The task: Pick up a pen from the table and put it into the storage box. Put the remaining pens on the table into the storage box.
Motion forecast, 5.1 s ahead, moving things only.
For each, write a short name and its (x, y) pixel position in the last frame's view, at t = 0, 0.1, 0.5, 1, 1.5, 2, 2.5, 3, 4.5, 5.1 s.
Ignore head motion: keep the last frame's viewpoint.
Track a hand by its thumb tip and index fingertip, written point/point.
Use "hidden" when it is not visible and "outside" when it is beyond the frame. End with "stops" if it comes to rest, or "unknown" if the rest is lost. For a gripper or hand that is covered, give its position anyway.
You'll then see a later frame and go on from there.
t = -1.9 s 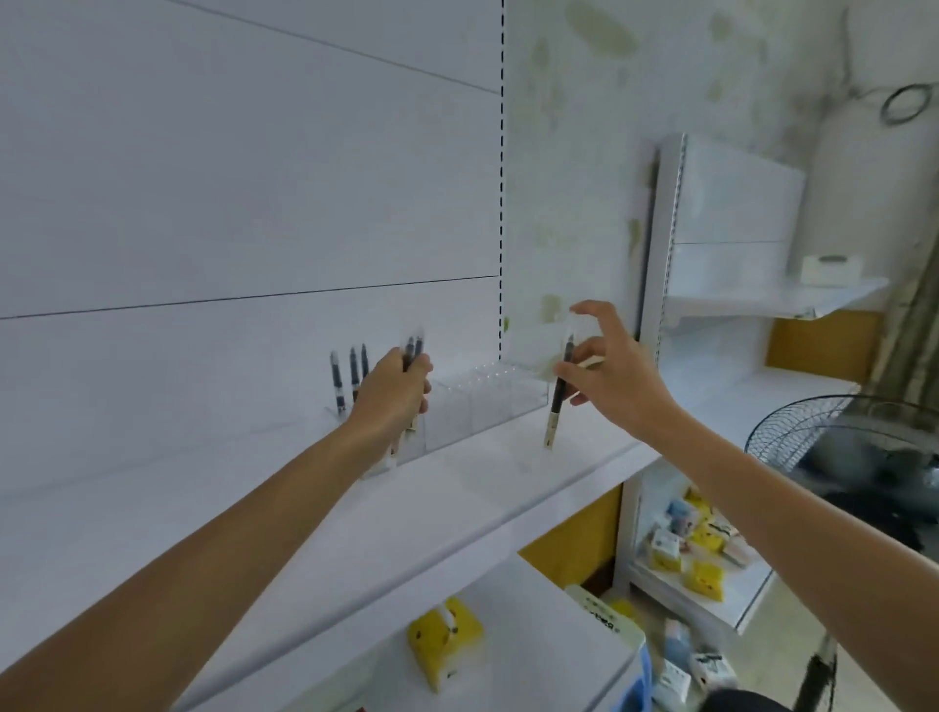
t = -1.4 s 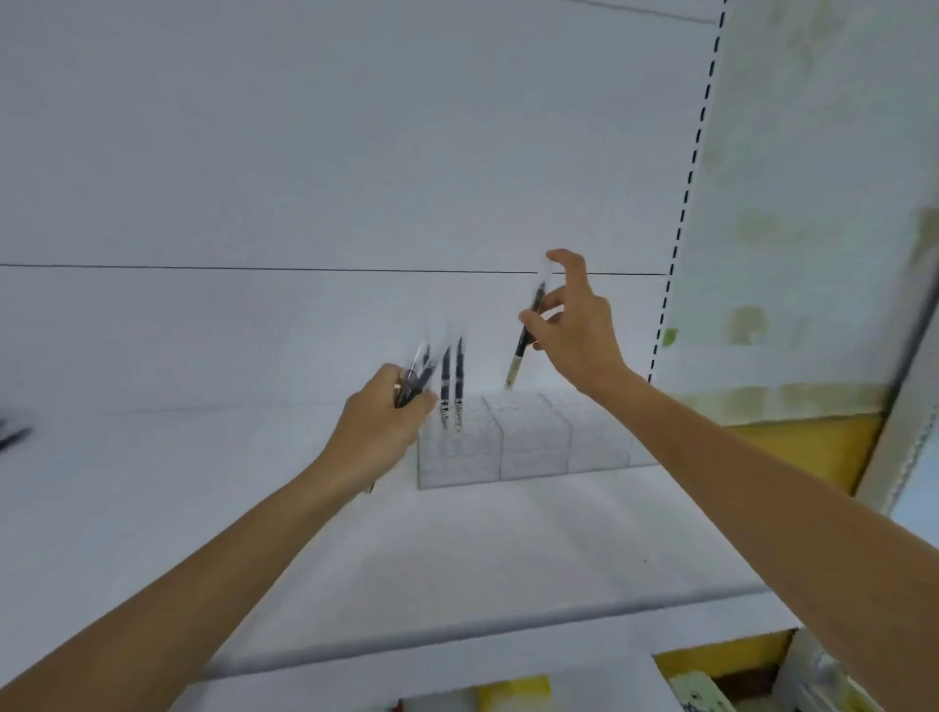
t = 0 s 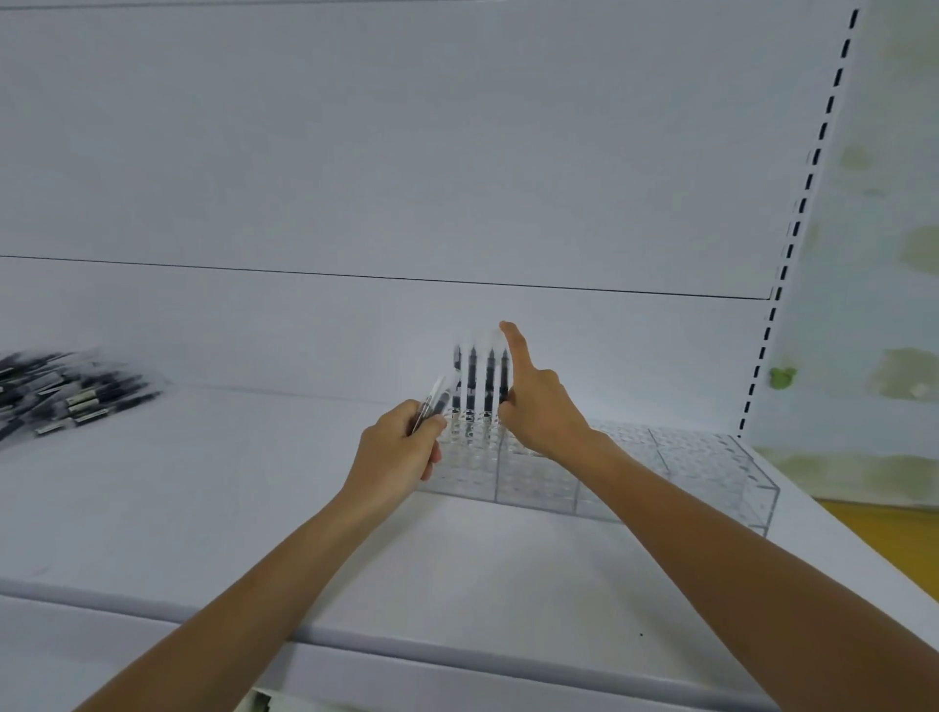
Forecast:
black gel pen: (436, 410) (437, 407) (474, 387) (542, 348) (522, 387) stops
black gel pen: (424, 414) (425, 412) (462, 410) (447, 400) (450, 411) (486, 365) (551, 355) (544, 389) hidden hidden
left hand: (439, 417)/(435, 434) (440, 413)/(442, 433) (482, 376)/(499, 397) (453, 397)/(464, 428) (453, 414)/(470, 438) (483, 384)/(487, 382) (489, 483)/(446, 388) (479, 481)/(446, 405) outside outside
right hand: (513, 402)/(499, 321) (508, 396)/(501, 315) (478, 361)/(487, 344) (553, 311)/(559, 272) (523, 365)/(525, 318) (506, 312)/(510, 321) (563, 306)/(561, 306) (543, 358)/(547, 360) outside outside/(1, 343)

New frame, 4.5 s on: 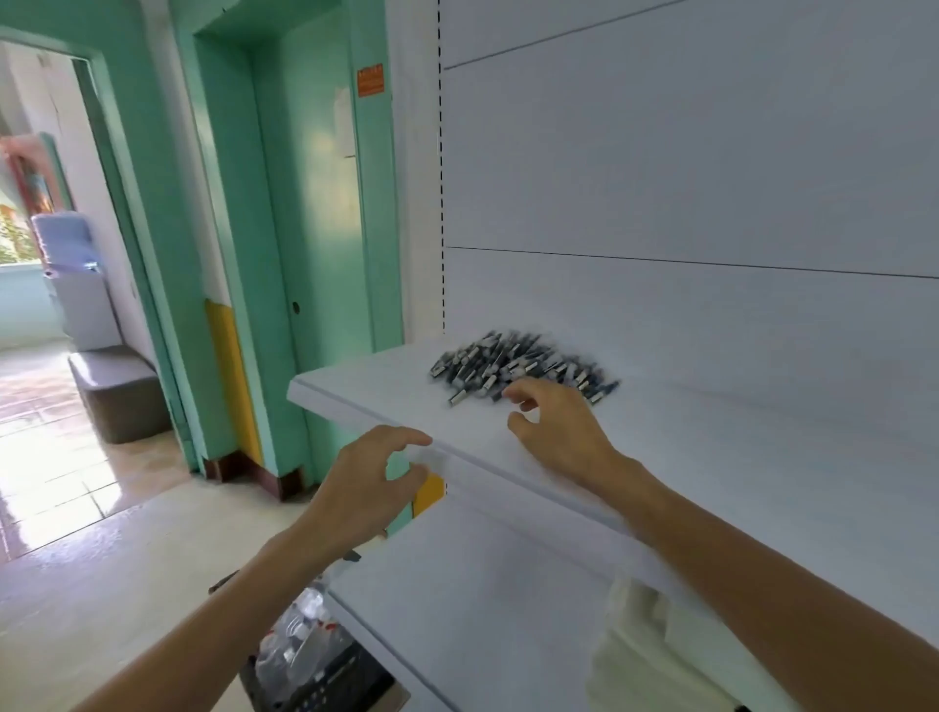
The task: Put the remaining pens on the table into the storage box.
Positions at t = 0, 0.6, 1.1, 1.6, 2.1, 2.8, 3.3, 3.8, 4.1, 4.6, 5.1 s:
black gel pen: hidden hidden hidden (518, 323) (521, 320) (524, 329) (577, 297) outside hidden outside outside
black gel pen: hidden hidden hidden (470, 297) (429, 300) hidden hidden (844, 435) outside outside outside
black gel pen: hidden hidden hidden hidden hidden hidden (466, 356) (756, 495) outside outside outside
left hand: (423, 459)/(436, 436) (452, 356)/(458, 353) (497, 338)/(501, 332) (483, 302)/(493, 307) (445, 229)/(440, 237) (495, 331)/(474, 335) (515, 272)/(521, 273) (908, 425)/(903, 434) outside outside outside
right hand: (509, 410)/(500, 390) (539, 329)/(533, 325) (504, 334)/(514, 331) (518, 314)/(510, 322) (522, 316)/(515, 318) (523, 327)/(516, 327) (589, 299)/(587, 258) outside unknown

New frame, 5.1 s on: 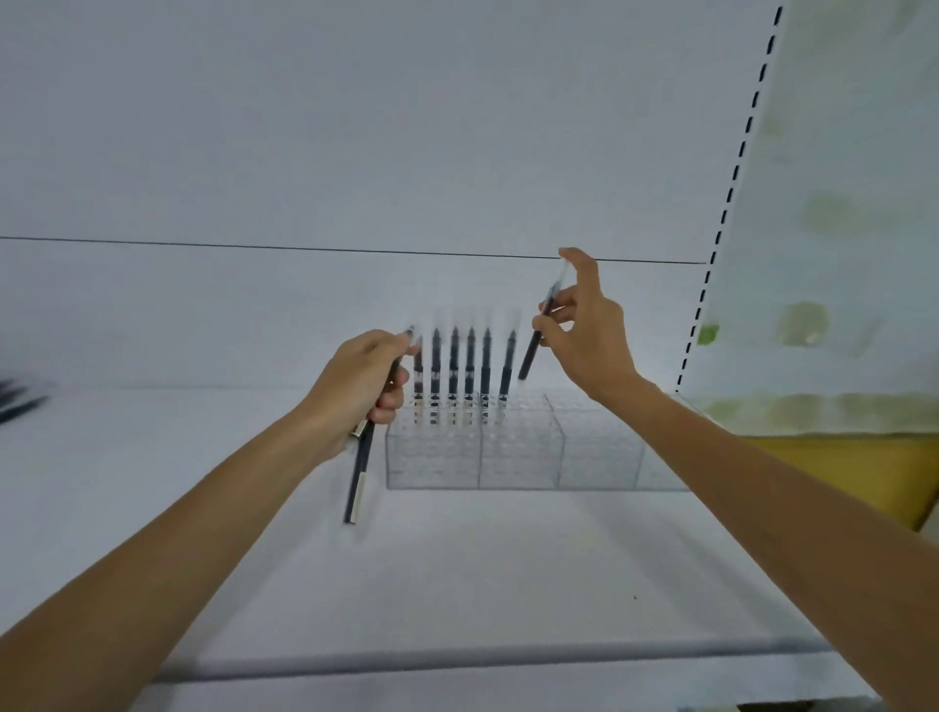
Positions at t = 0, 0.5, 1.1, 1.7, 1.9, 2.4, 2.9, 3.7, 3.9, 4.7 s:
black gel pen: (540, 329) (529, 361) (524, 370) stops
black gel pen: (383, 389) (421, 410) (462, 414) (576, 309) (560, 325) (539, 370) stops
black gel pen: (361, 467) (418, 505) (452, 513) (536, 503) (517, 503) (525, 453) (601, 392) (597, 340) (575, 373) (540, 396)
left hand: (408, 335)/(419, 355) (432, 372)/(453, 381) (465, 374)/(478, 373) (500, 366)/(501, 392) (485, 366)/(487, 391) (483, 376)/(475, 357) (528, 348)/(490, 309) (573, 518)/(578, 496) (564, 513)/(572, 498) (129, 535)/(146, 526)
right hand: (540, 313)/(557, 247) (525, 346)/(525, 288) (530, 328)/(535, 284) (590, 267)/(597, 231) (568, 286)/(570, 239) (549, 331)/(545, 288) (551, 387)/(527, 322) (570, 326)/(581, 255) (547, 367)/(543, 305) (211, 385)/(188, 345)

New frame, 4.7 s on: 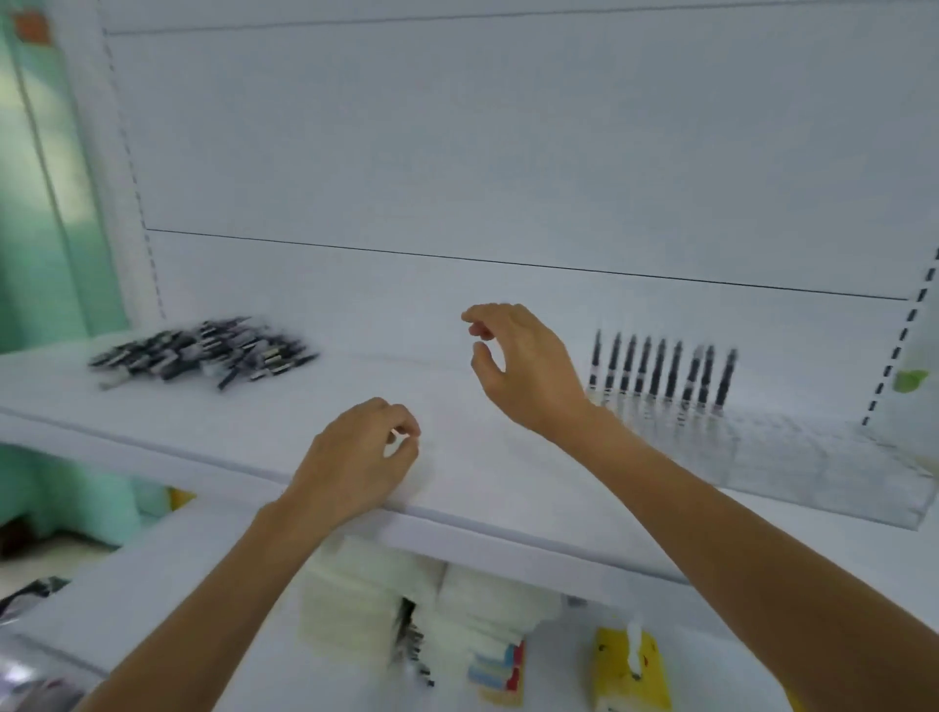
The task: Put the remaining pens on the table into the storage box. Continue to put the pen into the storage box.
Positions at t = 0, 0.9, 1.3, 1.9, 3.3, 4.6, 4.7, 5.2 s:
black gel pen: hidden hidden hidden (167, 341) (224, 317) (764, 442) (768, 426) (762, 349)
black gel pen: hidden hidden hidden (122, 366) (135, 308) (658, 384) stops
black gel pen: hidden hidden hidden (106, 355) (125, 303) (644, 380) stops
left hand: (416, 432)/(422, 431) (28, 380)/(29, 367) (79, 343)/(80, 342) (124, 347)/(134, 343) (127, 309)/(123, 317) (643, 385)/(631, 409) (643, 381)/(630, 405) (657, 379)/(649, 406)
right hand: (481, 343)/(468, 316) (170, 317)/(168, 308) (163, 313)/(158, 305) (144, 323)/(162, 331) (213, 279)/(221, 243) (774, 409)/(834, 348) (783, 394)/(843, 336) (770, 329)/(790, 275)

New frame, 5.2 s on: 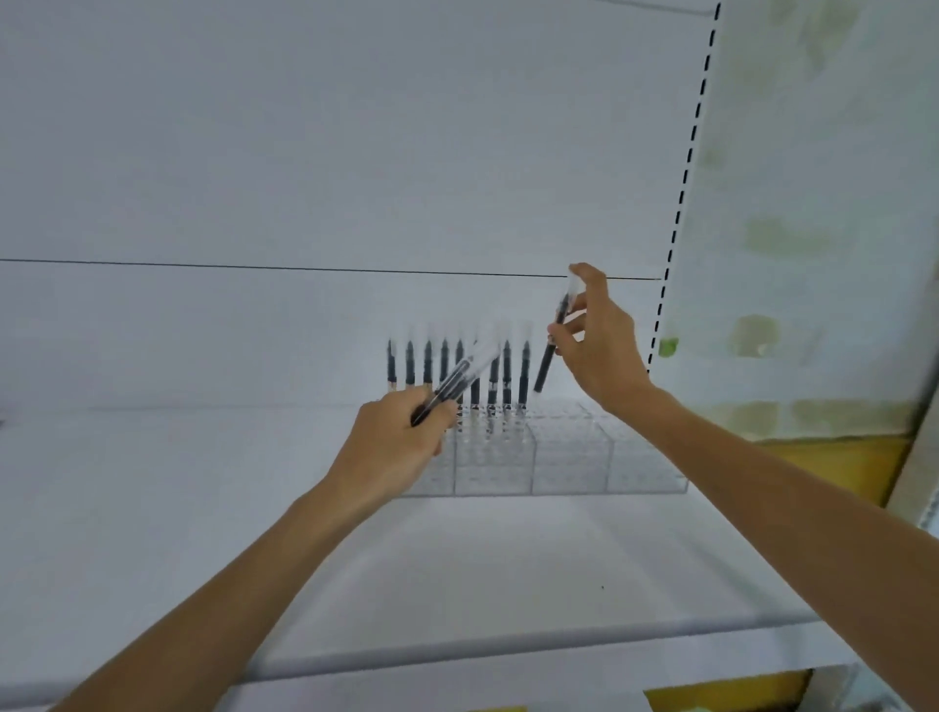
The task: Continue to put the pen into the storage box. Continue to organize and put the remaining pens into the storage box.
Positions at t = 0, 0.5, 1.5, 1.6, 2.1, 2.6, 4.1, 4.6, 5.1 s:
black gel pen: (553, 341) (550, 341) (541, 382) stops
black gel pen: (450, 392) (461, 402) (546, 349) (573, 318) (569, 364) (557, 385) stops
black gel pen: (442, 391) (448, 401) (499, 383) (488, 396) (474, 423) (491, 395) (574, 383) stops
left hand: (449, 394)/(446, 425) (456, 416)/(464, 447) (519, 387)/(533, 417) (507, 408)/(514, 432) (476, 437)/(482, 465) (505, 412)/(511, 436) (557, 516)/(565, 510) outside outside
right hand: (555, 320)/(564, 264) (551, 321)/(555, 268) (554, 322)/(570, 283) (595, 284)/(620, 252) (571, 332)/(572, 296) (551, 337)/(545, 345) (573, 346)/(584, 292) outside outside

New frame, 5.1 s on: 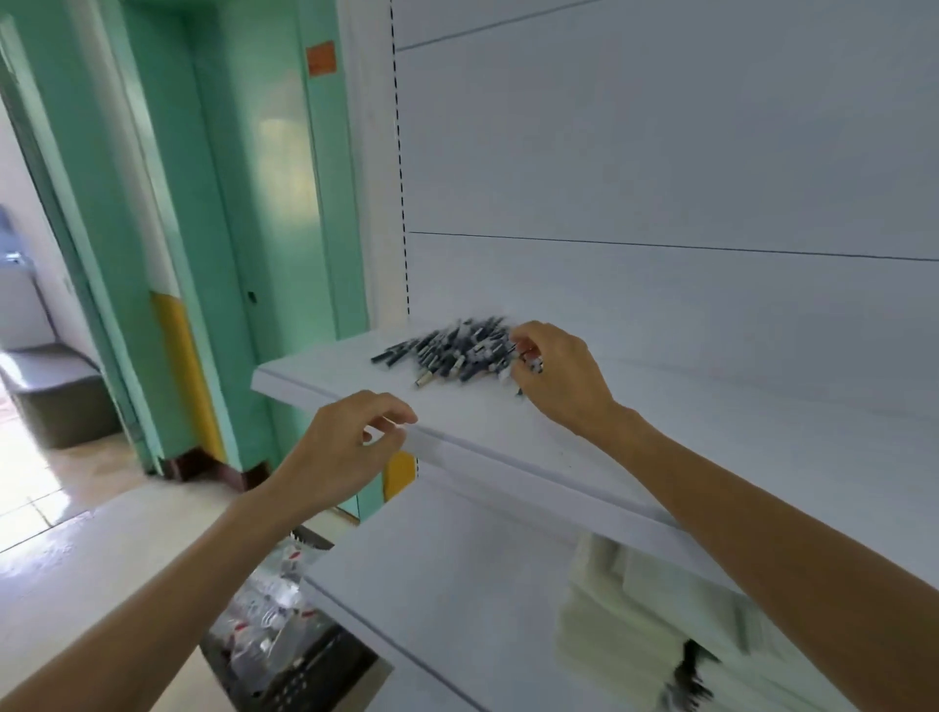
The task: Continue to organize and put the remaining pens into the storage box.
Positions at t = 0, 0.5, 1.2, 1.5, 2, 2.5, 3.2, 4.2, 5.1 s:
black gel pen: hidden hidden (406, 360) (404, 359) (406, 363) (436, 307) outside outside outside
small bunch of black gel pens: (396, 351) (396, 351) (397, 346) (397, 341) (365, 344) (372, 302) (813, 465) outside outside
left hand: (402, 426)/(421, 423) (360, 364)/(372, 357) (401, 351)/(409, 334) (390, 343)/(396, 338) (362, 344)/(352, 346) (378, 301)/(357, 314) (824, 469)/(758, 479) outside outside
right hand: (514, 360)/(511, 339) (459, 308)/(456, 304) (414, 316)/(407, 316) (406, 334)/(410, 337) (405, 345)/(412, 340) (441, 275)/(451, 273) outside outside outside

